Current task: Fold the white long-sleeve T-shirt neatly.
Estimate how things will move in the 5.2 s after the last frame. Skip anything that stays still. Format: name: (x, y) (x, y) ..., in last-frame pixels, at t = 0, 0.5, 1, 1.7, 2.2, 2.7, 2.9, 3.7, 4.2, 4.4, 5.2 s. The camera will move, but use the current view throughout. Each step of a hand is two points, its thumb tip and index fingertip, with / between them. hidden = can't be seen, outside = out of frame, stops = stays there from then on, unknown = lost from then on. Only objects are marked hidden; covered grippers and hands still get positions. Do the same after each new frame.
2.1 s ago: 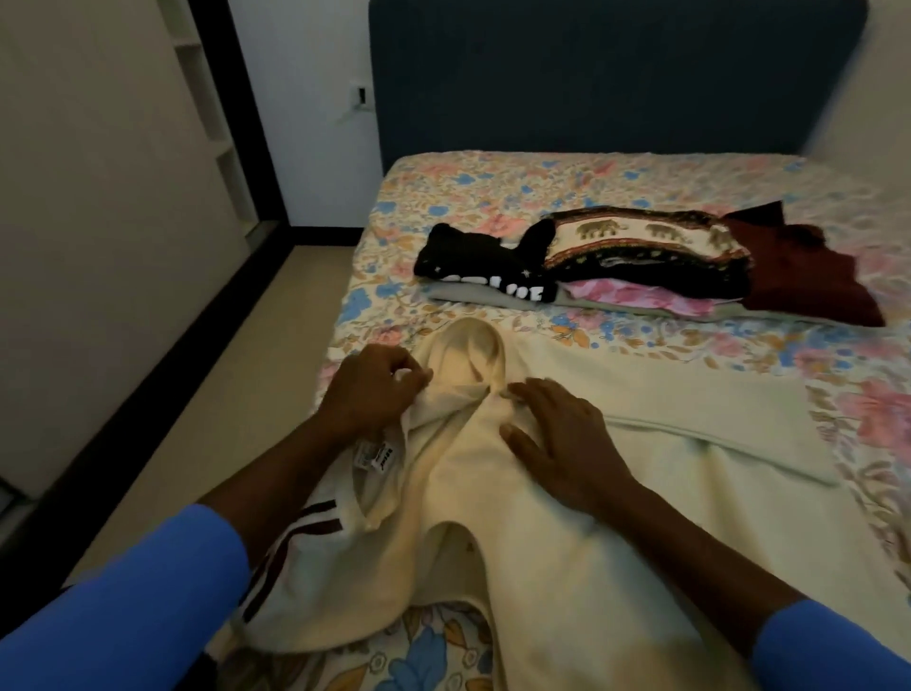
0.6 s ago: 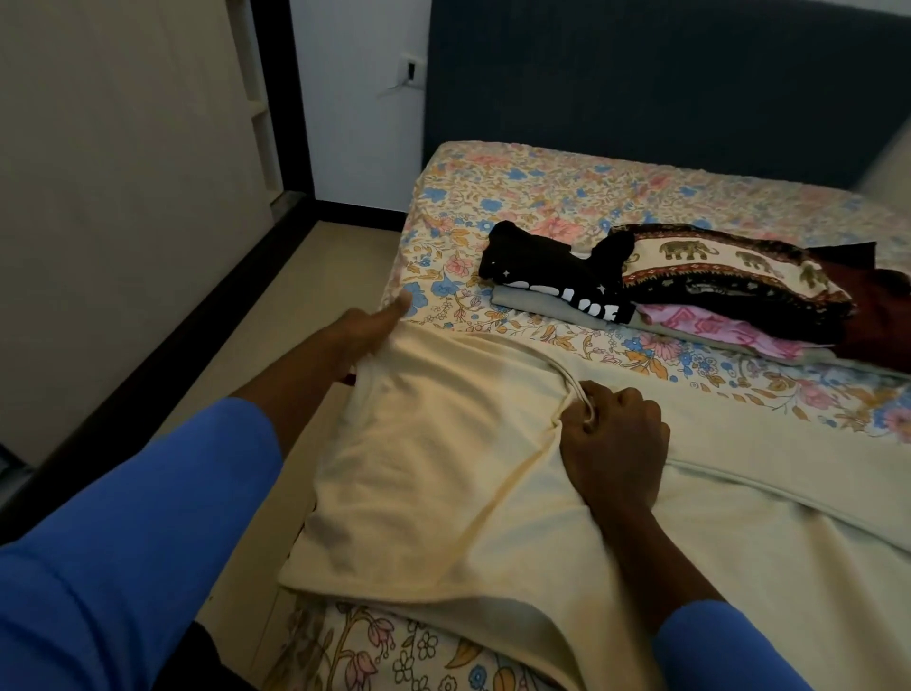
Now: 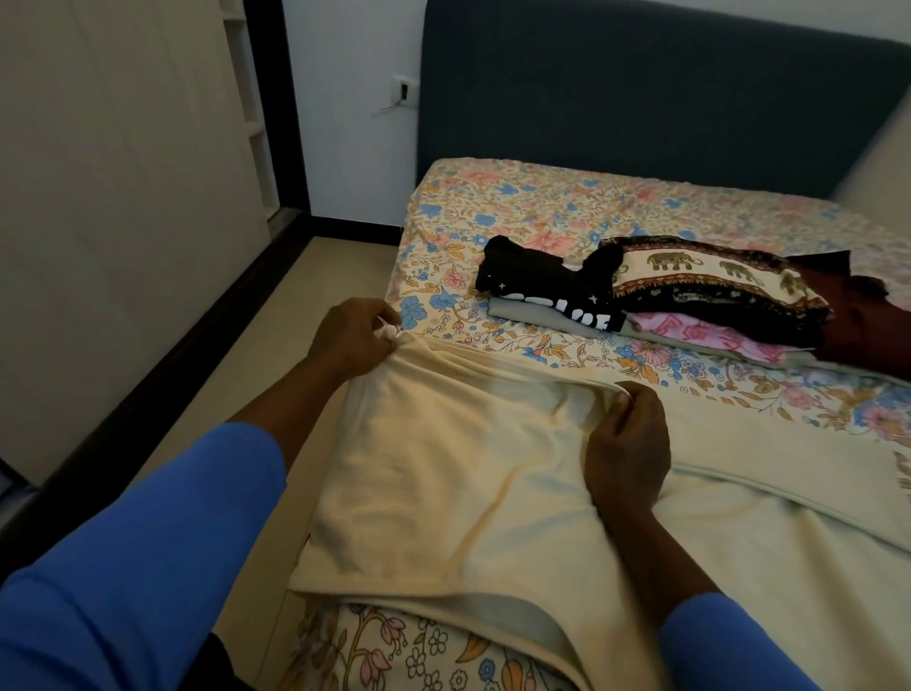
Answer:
cream T-shirt with maroon stripes: (598, 520) (593, 524) (593, 533) (599, 524) (600, 508) (604, 483) (598, 508) (606, 530) (643, 538) (611, 528) (603, 504)
left hand: (396, 345)/(394, 323) (392, 348)/(397, 328) (406, 359)/(382, 353) (408, 362)/(392, 362) (395, 274)/(388, 269) (391, 271)/(398, 278) (396, 332)/(383, 344) (638, 471)/(624, 415) (630, 408)/(622, 392) (593, 379)/(597, 359) (810, 600)/(767, 569)
right hand: (629, 398)/(622, 391) (611, 394)/(619, 393) (603, 398)/(614, 390) (611, 392)/(619, 384) (620, 365)/(628, 355) (617, 357)/(620, 339) (608, 422)/(612, 383) (883, 524)/(850, 489) (905, 441)/outside (864, 453)/(859, 444) (905, 572)/outside

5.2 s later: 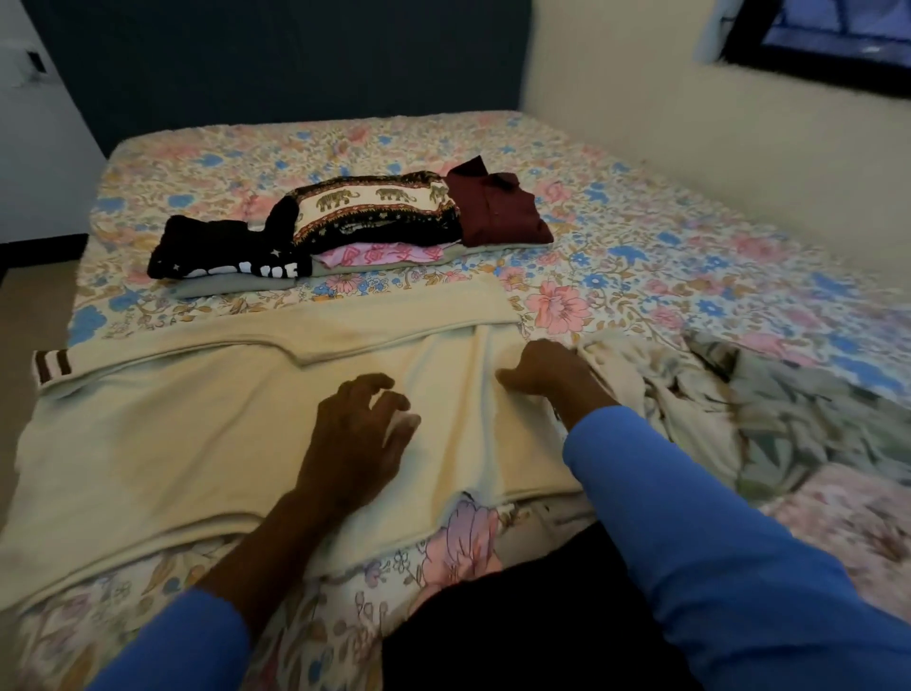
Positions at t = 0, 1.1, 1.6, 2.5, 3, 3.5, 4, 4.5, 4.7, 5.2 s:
cream T-shirt with maroon stripes: (306, 420) (329, 396) (322, 384) (278, 401) (278, 386) (261, 392) (283, 386) (286, 381) (286, 382) (196, 402)
left hand: (411, 420)/(400, 412) (296, 387)/(316, 372) (307, 388)/(299, 363) outside outside (259, 444)/(270, 392) (310, 454)/(323, 388) (308, 428)/(319, 378) (294, 423)/(309, 377) (158, 346)/(196, 374)
right hand: (498, 373)/(533, 361) (541, 315)/(543, 318) (422, 366)/(429, 337) (250, 423)/(257, 399) (276, 393)/(292, 367) (362, 375)/(376, 341) (500, 311)/(501, 308) (484, 311)/(530, 310) (478, 312)/(515, 298) (214, 339)/(234, 327)

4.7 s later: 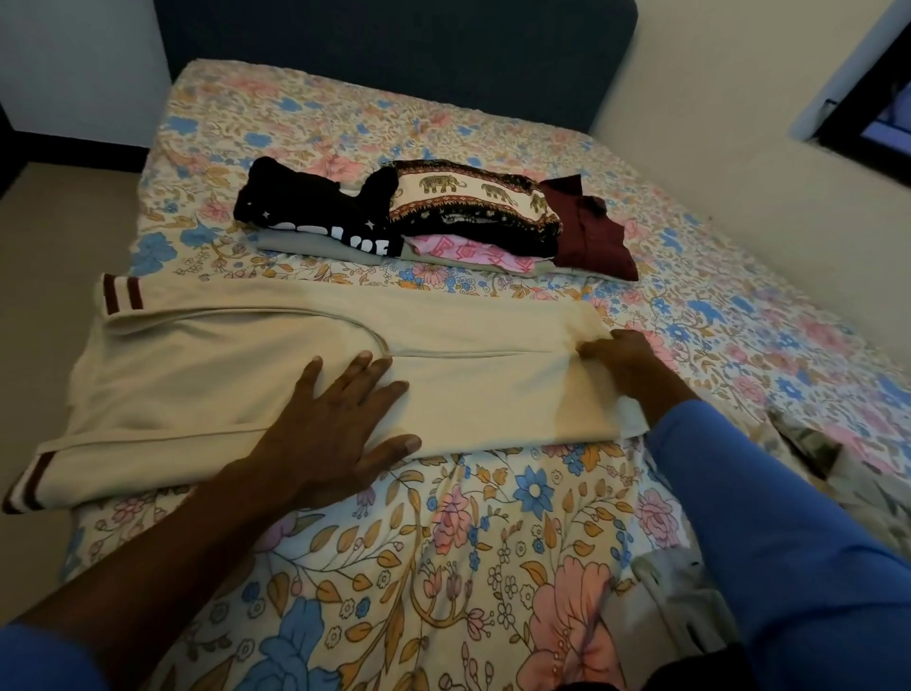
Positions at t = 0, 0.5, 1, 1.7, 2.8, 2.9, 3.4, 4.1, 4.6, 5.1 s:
cream T-shirt with maroon stripes: (370, 370) (297, 375) (303, 372) (402, 367) (352, 368) (353, 368) (456, 235) (394, 393) (397, 398) (403, 396)
left hand: (412, 428)/(406, 373) (283, 310)/(297, 345) (275, 381)/(254, 341) (327, 376)/(313, 345) (266, 379)/(268, 340) (276, 372)/(266, 339) (260, 318)/(266, 331) (288, 316)/(269, 319) (325, 312)/(282, 309) (394, 316)/(342, 294)
right hand: (574, 341)/(606, 333) (321, 311)/(338, 301) (408, 337)/(451, 335) (523, 309)/(546, 300) (395, 350)/(427, 360) (390, 352)/(410, 360) (402, 230)/(413, 207) (479, 385)/(500, 385) (484, 421)/(497, 423) (493, 417)/(502, 404)

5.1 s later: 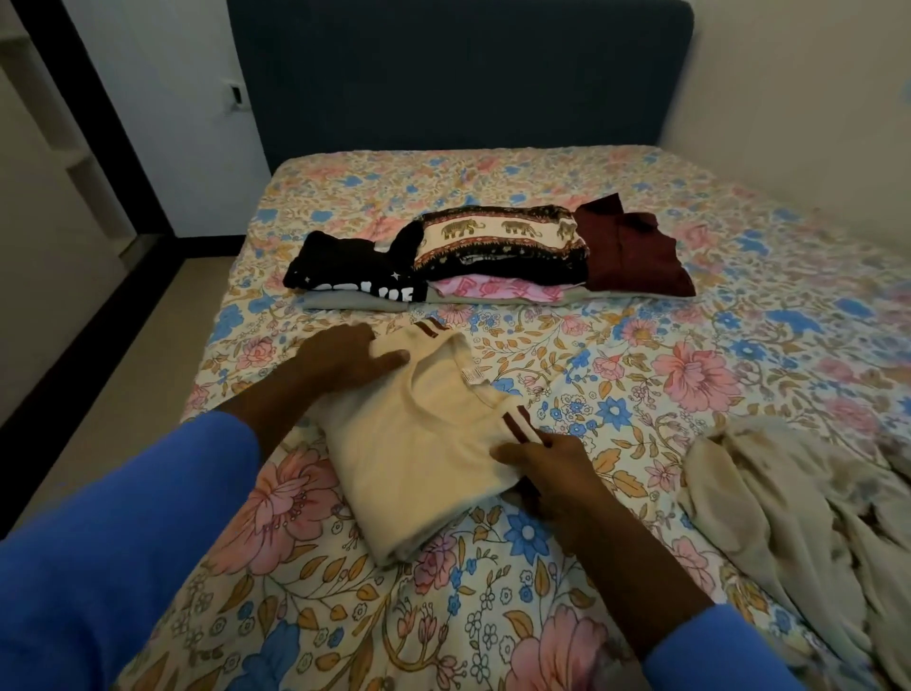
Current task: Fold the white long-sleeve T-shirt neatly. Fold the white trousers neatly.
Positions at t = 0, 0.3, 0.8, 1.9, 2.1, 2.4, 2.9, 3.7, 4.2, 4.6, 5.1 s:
cream T-shirt with maroon stripes: (420, 435) (412, 435) (377, 360) (340, 262) stops
off-white trousers: (804, 527) (804, 527) (804, 527) (804, 527) (804, 534) (802, 513) (532, 426) (473, 435) (469, 446) (452, 240) hidden
left hand: (407, 358)/(367, 341) (358, 385)/(330, 394) (288, 341)/(292, 325) (499, 388)/(477, 350) (552, 441)/(533, 400) (555, 440)/(538, 411) (437, 371)/(449, 371) (412, 433)/(363, 394) (465, 395)/(452, 380) (365, 23)/(381, 66) unknown
right hand: (493, 455)/(505, 441) (482, 431)/(486, 428) (439, 359)/(448, 342) (579, 394)/(601, 357) (778, 532)/(808, 505) (767, 402)/(756, 420) (556, 484)/(552, 433) (524, 505)/(495, 441) (504, 423)/(514, 424) (608, 16)/(597, 3) unknown

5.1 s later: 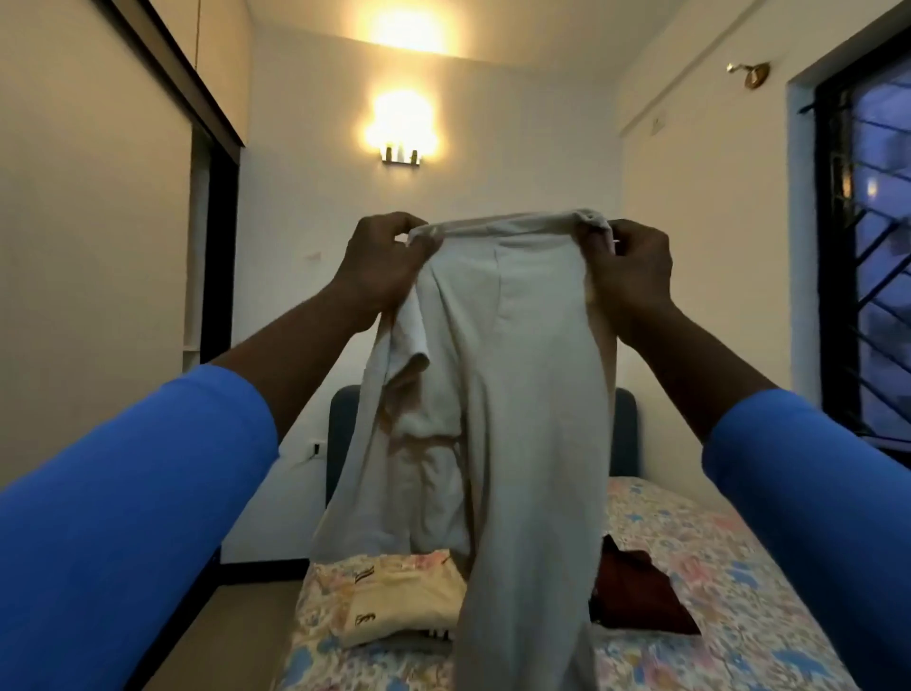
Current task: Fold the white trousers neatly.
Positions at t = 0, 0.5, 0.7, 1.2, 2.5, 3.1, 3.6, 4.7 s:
off-white trousers: (491, 442) (406, 559) (429, 568) (415, 612) outside outside outside (428, 565)
left hand: (440, 230)/(437, 247) (465, 329)/(454, 355) (447, 345)/(431, 399) (434, 439)/(430, 421) outside/(358, 688) (491, 597)/(497, 599) outside (423, 453)/(419, 454)
right hand: (587, 223)/(582, 254) (443, 379)/(441, 403) (481, 412)/(468, 418) (443, 472)/(437, 471) outside outside outside (527, 505)/(522, 505)

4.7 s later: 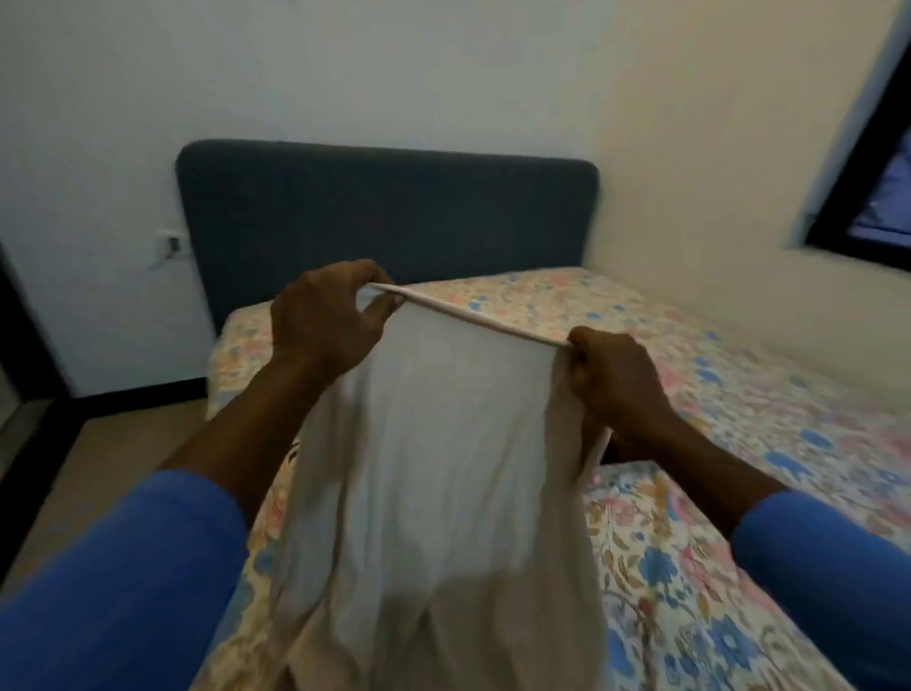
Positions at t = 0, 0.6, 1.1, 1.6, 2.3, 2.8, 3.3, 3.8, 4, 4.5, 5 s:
off-white trousers: (441, 499) (435, 439) hidden hidden outside outside outside outside outside outside outside
left hand: (399, 286)/(388, 285) (409, 200)/(379, 229) unknown
right hand: (582, 366)/(573, 365) outside unknown

